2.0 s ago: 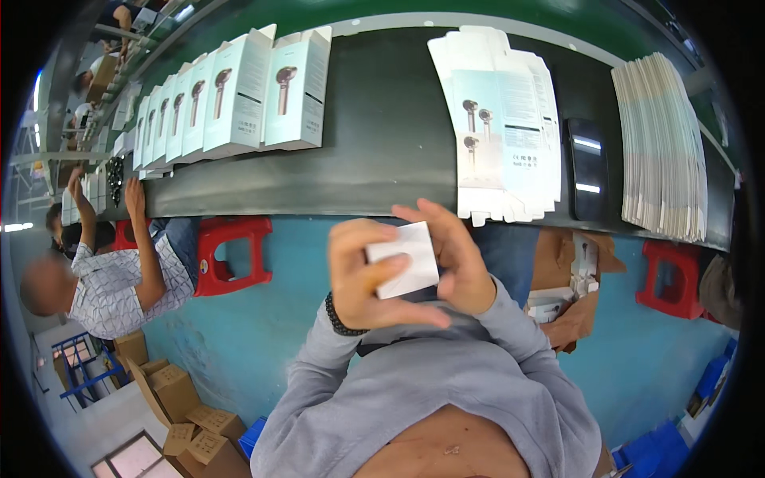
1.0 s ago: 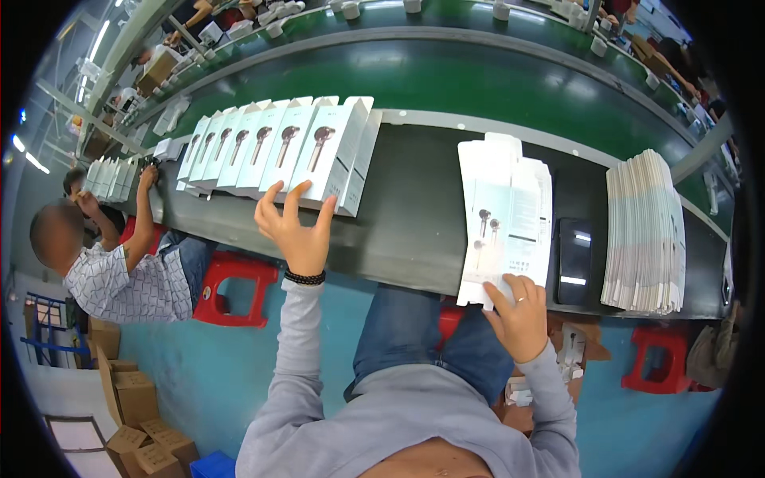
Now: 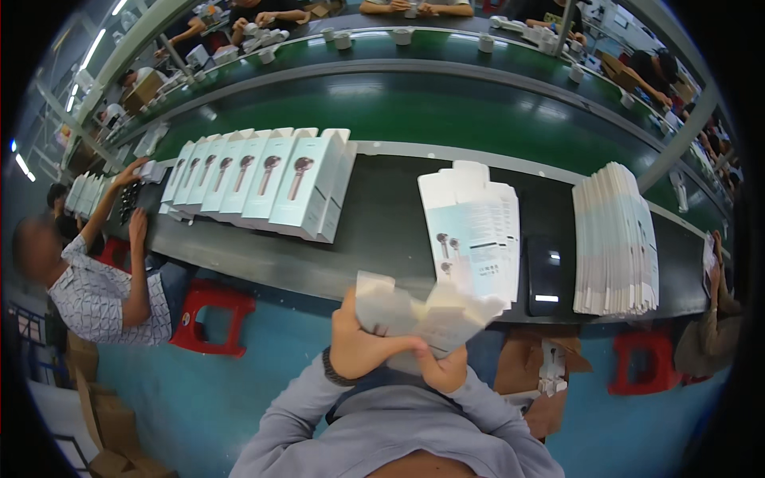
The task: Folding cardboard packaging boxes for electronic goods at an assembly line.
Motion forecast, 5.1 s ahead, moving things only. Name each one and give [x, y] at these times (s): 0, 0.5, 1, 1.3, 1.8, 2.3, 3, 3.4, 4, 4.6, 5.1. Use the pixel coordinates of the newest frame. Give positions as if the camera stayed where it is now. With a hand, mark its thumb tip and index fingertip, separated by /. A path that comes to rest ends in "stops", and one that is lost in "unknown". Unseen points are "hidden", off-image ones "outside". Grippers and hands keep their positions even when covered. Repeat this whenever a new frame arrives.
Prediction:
mint and white product box: [418, 325] [381, 325] [418, 331] [408, 331] [402, 332] [406, 330] [404, 334] [389, 331] [366, 359] [394, 348] [369, 343]
left hand: [421, 346]/[382, 278] [376, 361]/[395, 293] [416, 387]/[405, 331] [420, 357]/[413, 346] [427, 394]/[404, 343] [410, 343]/[412, 329] [423, 377]/[419, 331] [376, 396]/[368, 311] [379, 407]/[379, 326] [396, 368]/[402, 347] [360, 383]/[352, 305]
right hand: [410, 357]/[414, 323] [415, 352]/[421, 323] [410, 373]/[433, 303] [411, 367]/[430, 317] [415, 344]/[413, 333] [423, 333]/[425, 316] [408, 338]/[419, 320] [387, 395]/[405, 299] [376, 418]/[394, 313] [403, 354]/[404, 314] [363, 387]/[393, 295]

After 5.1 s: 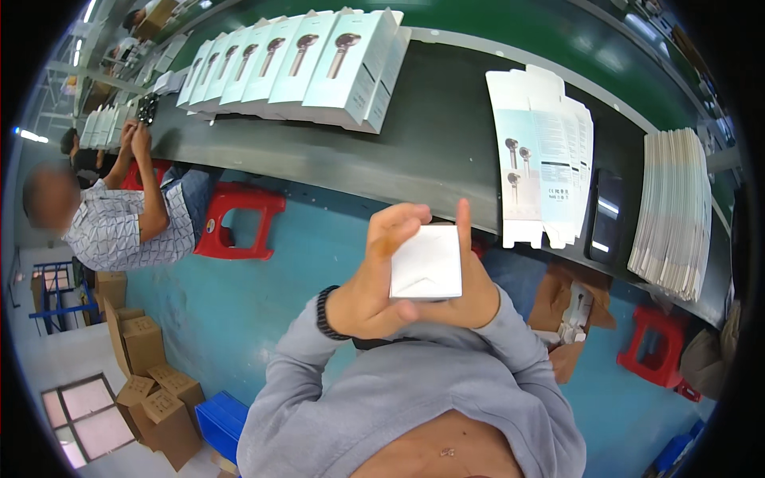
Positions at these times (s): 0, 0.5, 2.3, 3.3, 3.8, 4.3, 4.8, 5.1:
mint and white product box: [426, 263] [147, 124] [187, 88] stops
mint and white product box: [532, 155] [532, 155] [456, 252] [489, 240] [469, 249] [451, 243] [439, 241] [326, 247]
left hand: [408, 318]/[408, 210] [139, 196]/[97, 178] [439, 282]/[460, 189] [468, 308]/[481, 205] [475, 257]/[479, 230] [467, 317]/[454, 238] [459, 317]/[421, 210] [283, 304]/[249, 211]
right hand: [404, 313]/[455, 203] [507, 273]/[527, 205] [511, 291]/[530, 249] [477, 287]/[512, 199] [494, 272]/[507, 220] [456, 243]/[457, 228] [436, 280]/[472, 191] [445, 297]/[465, 207]

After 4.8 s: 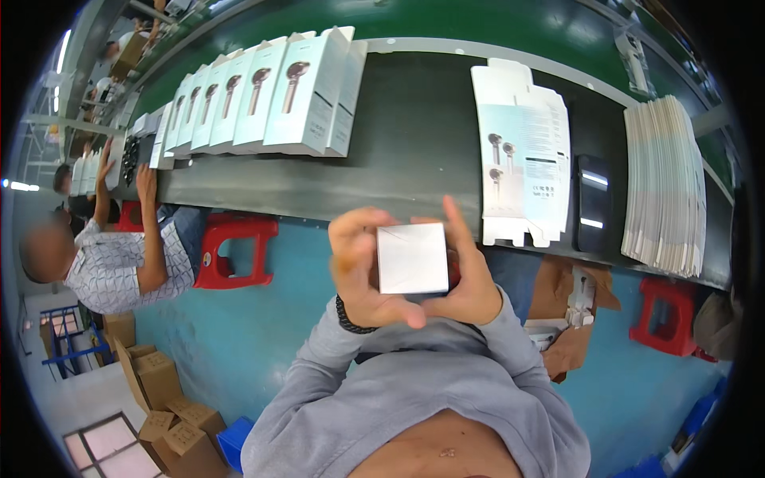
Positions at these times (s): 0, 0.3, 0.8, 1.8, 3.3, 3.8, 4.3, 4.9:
mint and white product box: [412, 259] [267, 290] [168, 110] [172, 102] stops
mint and white product box: [516, 153] [516, 153] [516, 153] [422, 250] [438, 264] [426, 276] [421, 271] [114, 153]
left hand: [439, 333]/[377, 242] [268, 339]/[221, 262] [163, 136]/[140, 138] [441, 304]/[466, 281] [449, 292]/[457, 242] [451, 344]/[401, 311] [446, 343]/[416, 279] [119, 240]/[80, 238]
right hand: [416, 297]/[442, 203] [426, 313]/[435, 223] [500, 254]/[509, 206] [510, 281]/[520, 264] [440, 306]/[466, 228] [430, 277]/[441, 253] [422, 295]/[441, 218] [504, 249]/[526, 191]

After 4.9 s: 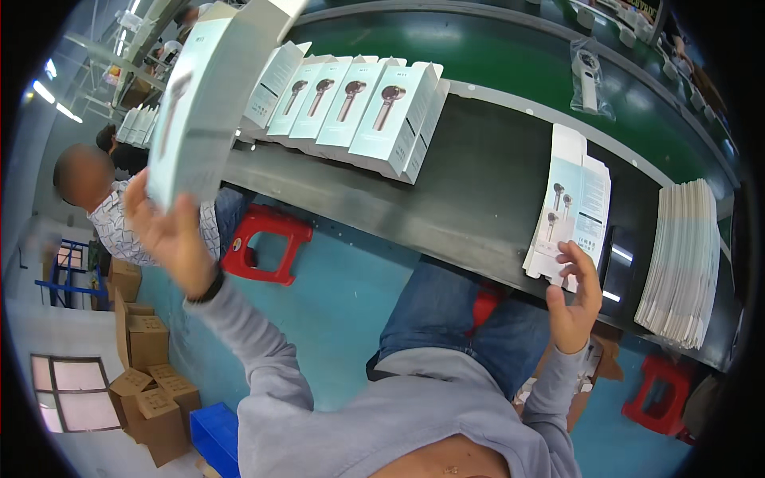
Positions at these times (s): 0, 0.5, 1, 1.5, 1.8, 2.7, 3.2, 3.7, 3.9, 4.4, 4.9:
mint and white product box: [206, 108] [288, 87] [303, 89] stops
mint and white product box: [570, 209] [571, 215] [511, 290] [489, 328] [500, 300] [502, 293] [508, 306] [496, 296] [489, 296] [469, 305] [403, 149]
left hand: [180, 195]/[134, 178] [301, 136]/[257, 113] [497, 330]/[538, 322] [473, 324]/[486, 262] [472, 316]/[478, 238] [494, 336]/[518, 289] [494, 312]/[504, 303] [491, 312]/[506, 306] [499, 358]/[508, 322] [477, 367]/[482, 276] [372, 199]/[321, 174]
right hand: [541, 291]/[566, 245] [548, 301]/[555, 275] [570, 341]/[569, 332] [543, 338]/[560, 296] [488, 325]/[496, 294] [472, 345]/[526, 275] [527, 322]/[538, 286] [511, 314]/[520, 286] [487, 302]/[495, 289] [446, 342]/[486, 263] [673, 408]/[678, 402]

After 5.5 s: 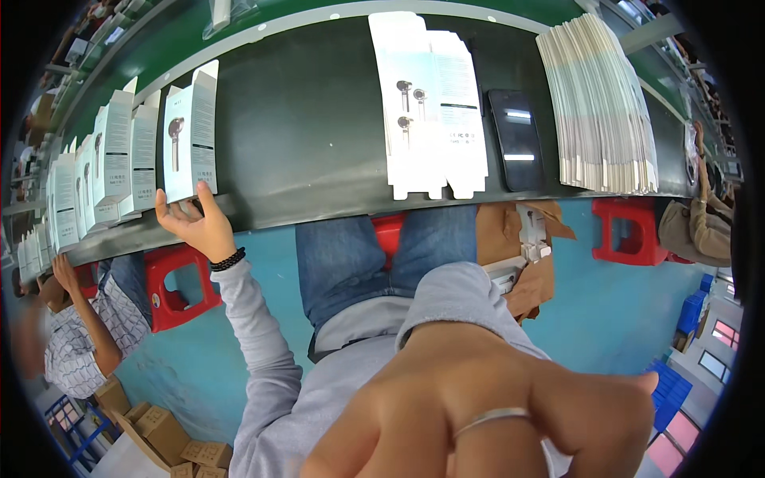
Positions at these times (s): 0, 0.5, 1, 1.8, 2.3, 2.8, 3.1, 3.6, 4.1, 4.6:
mint and white product box: [114, 149] [114, 149] [114, 149] [91, 186] [105, 175] stops
mint and white product box: [189, 141] [154, 156] [146, 159] stops
mint and white product box: [427, 108] [427, 108] [423, 99] [445, 72] [341, 141] [343, 222] [355, 260] [344, 277] [325, 288] [327, 245]
left hand: [204, 183]/[163, 189] [167, 197]/[148, 200] [137, 177]/[99, 172] [120, 208]/[106, 191] [187, 231]/[112, 205] [323, 295]/[277, 185] [356, 317]/[349, 200] [365, 323]/[384, 244] [360, 326]/[385, 251] [337, 268]/[276, 212]
right hand: [637, 413]/outside [417, 218]/[426, 178] [440, 208]/[429, 171] [565, 191]/[541, 169] [480, 170]/[461, 154] [436, 178]/[408, 156] [468, 204]/[402, 177] [402, 260]/[372, 197] [396, 258]/[384, 231] [349, 272]/[339, 231]

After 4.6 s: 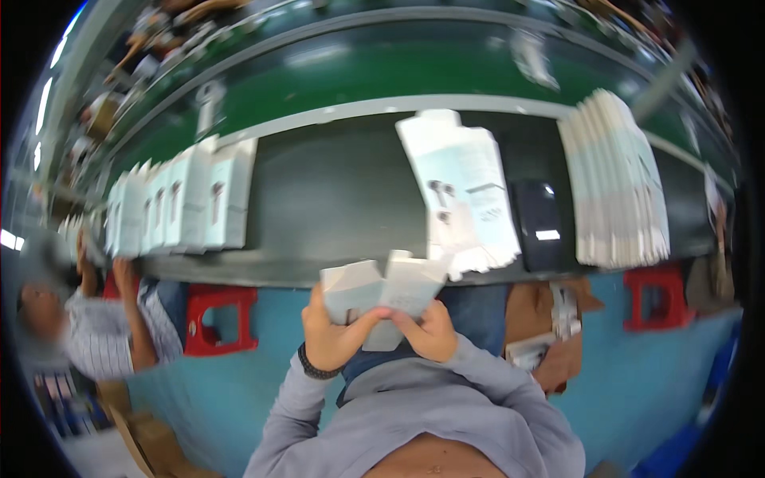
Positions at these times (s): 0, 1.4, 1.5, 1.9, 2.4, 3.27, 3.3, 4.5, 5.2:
mint and white product box: [382, 299] [428, 331] [427, 326] [380, 327] [370, 316] [124, 229] [126, 226] [136, 217] [136, 217]
mint and white product box: [457, 191] [457, 191] [457, 191] [457, 191] [457, 191] [457, 191] [457, 191] [372, 307] [389, 317]
left hand: [387, 317]/[347, 267] [385, 331]/[358, 325] [385, 325]/[359, 325] [402, 393]/[352, 354] [407, 379]/[382, 337] [135, 255]/[114, 255] [136, 252]/[115, 253] [369, 359]/[400, 323] [350, 378]/[356, 287]
right hand: [396, 323]/[391, 292] [398, 346]/[401, 308] [419, 333]/[415, 309] [385, 328]/[378, 299] [378, 321]/[375, 281] [437, 284]/[448, 232] [442, 287]/[449, 236] [436, 290]/[433, 283] [397, 342]/[388, 307]

